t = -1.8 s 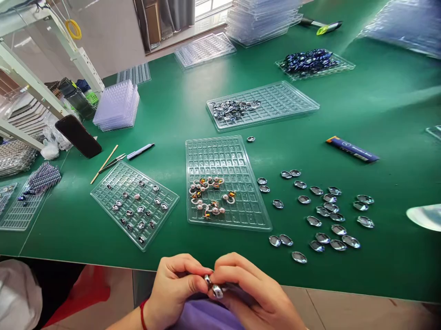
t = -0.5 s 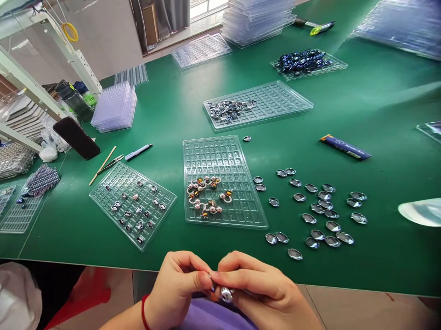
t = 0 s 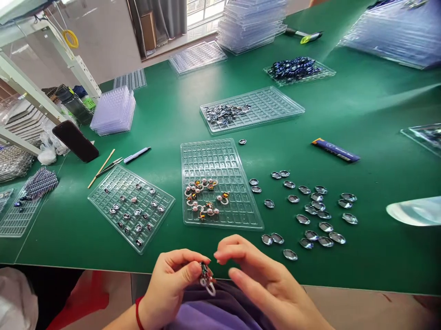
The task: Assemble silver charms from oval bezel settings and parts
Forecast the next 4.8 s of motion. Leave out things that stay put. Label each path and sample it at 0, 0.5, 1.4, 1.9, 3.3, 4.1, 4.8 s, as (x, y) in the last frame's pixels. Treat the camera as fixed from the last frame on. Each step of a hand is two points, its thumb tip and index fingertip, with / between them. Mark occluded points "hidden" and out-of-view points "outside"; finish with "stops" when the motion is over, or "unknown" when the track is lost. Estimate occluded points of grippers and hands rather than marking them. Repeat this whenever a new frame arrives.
silver charm with bead: (207, 279) (208, 274) (209, 279) (204, 265) (211, 284) (214, 287) (214, 287)
left hand: (204, 266)/(207, 264) (216, 286)/(207, 272) (207, 270)/(204, 252) (202, 262)/(201, 252) (214, 279)/(212, 268) (208, 280)/(211, 270) (208, 283)/(212, 271)
right hand: (226, 269)/(216, 264) (212, 271)/(202, 273) (218, 263)/(200, 257) (218, 275)/(206, 272) (230, 290)/(211, 286) (231, 290)/(216, 285) (230, 290)/(214, 287)

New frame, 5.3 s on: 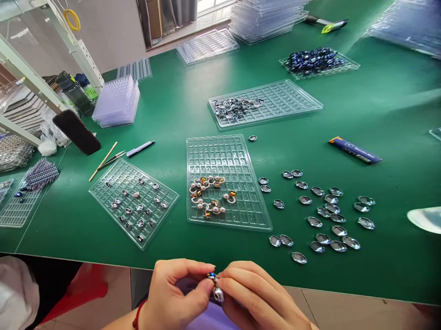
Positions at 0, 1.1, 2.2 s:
silver charm with bead: (216, 290) (213, 268) (206, 267)
left hand: (211, 284)/(217, 272) (214, 271)/(214, 256) (218, 269)/(212, 254)
right hand: (228, 289)/(215, 289) (220, 271)/(220, 269) unknown

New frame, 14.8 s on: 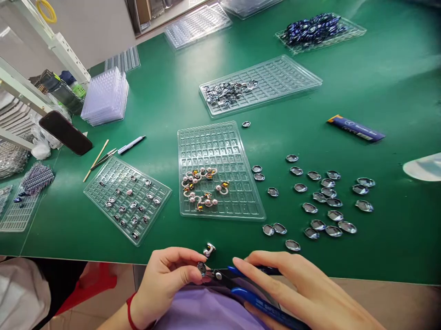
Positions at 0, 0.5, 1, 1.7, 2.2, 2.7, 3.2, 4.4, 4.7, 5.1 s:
silver charm with bead: (209, 250) (209, 250) (209, 250) (209, 250) (209, 250) (209, 250) (209, 250) (217, 261) (211, 262) (219, 274)
oval silver bezel setting: (202, 269) (200, 265) (201, 269) (214, 271) (213, 273) (217, 272) (196, 248) (218, 252) (228, 259) (221, 264)
blue-handled cutting pliers: (248, 288) (246, 285) (258, 289) (275, 293) (267, 288) (299, 278) outside stops
left hand: (207, 273)/(204, 260) (203, 267)/(202, 258) (202, 267)/(203, 260) (214, 272)/(214, 262) (218, 278)/(217, 267) (220, 277)/(219, 269) (202, 252)/(199, 241) (213, 260)/(215, 252) (215, 265)/(213, 255) (215, 270)/(222, 261)

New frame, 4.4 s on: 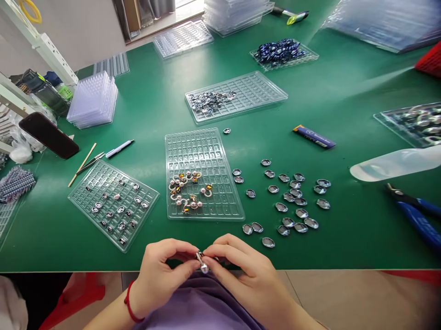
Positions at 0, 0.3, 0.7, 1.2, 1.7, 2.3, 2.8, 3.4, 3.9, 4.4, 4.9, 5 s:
silver charm with bead: (203, 264) (196, 265) (203, 276) (210, 279) (212, 293) (205, 301) (194, 292) (193, 284) (191, 285) (190, 284) (192, 294) (193, 297)
oval silver bezel setting: (203, 255) (212, 261) (205, 267) (204, 270) (204, 278) (200, 286) (191, 281) (189, 274) (187, 274) (187, 275) (189, 282) (190, 284)
left hand: (199, 263)/(200, 254) (200, 267)/(198, 258) (200, 272)/(206, 263) (200, 279)/(213, 263) (210, 303)/(203, 252) (209, 294)/(204, 300) (195, 281)/(199, 299) (191, 273)/(199, 283) (189, 273)/(199, 280) (188, 275)/(200, 278) (190, 284)/(207, 287) (190, 286)/(207, 288)
right hand: (208, 255)/(204, 260) (213, 262)/(211, 254) (206, 271)/(208, 270) (206, 269)/(207, 269) (208, 281)/(194, 282) (210, 285)/(193, 284) (200, 279)/(193, 281) (203, 266)/(204, 286) (200, 267)/(201, 279) (200, 266)/(192, 256) (203, 275)/(202, 260) (204, 278)/(204, 261)

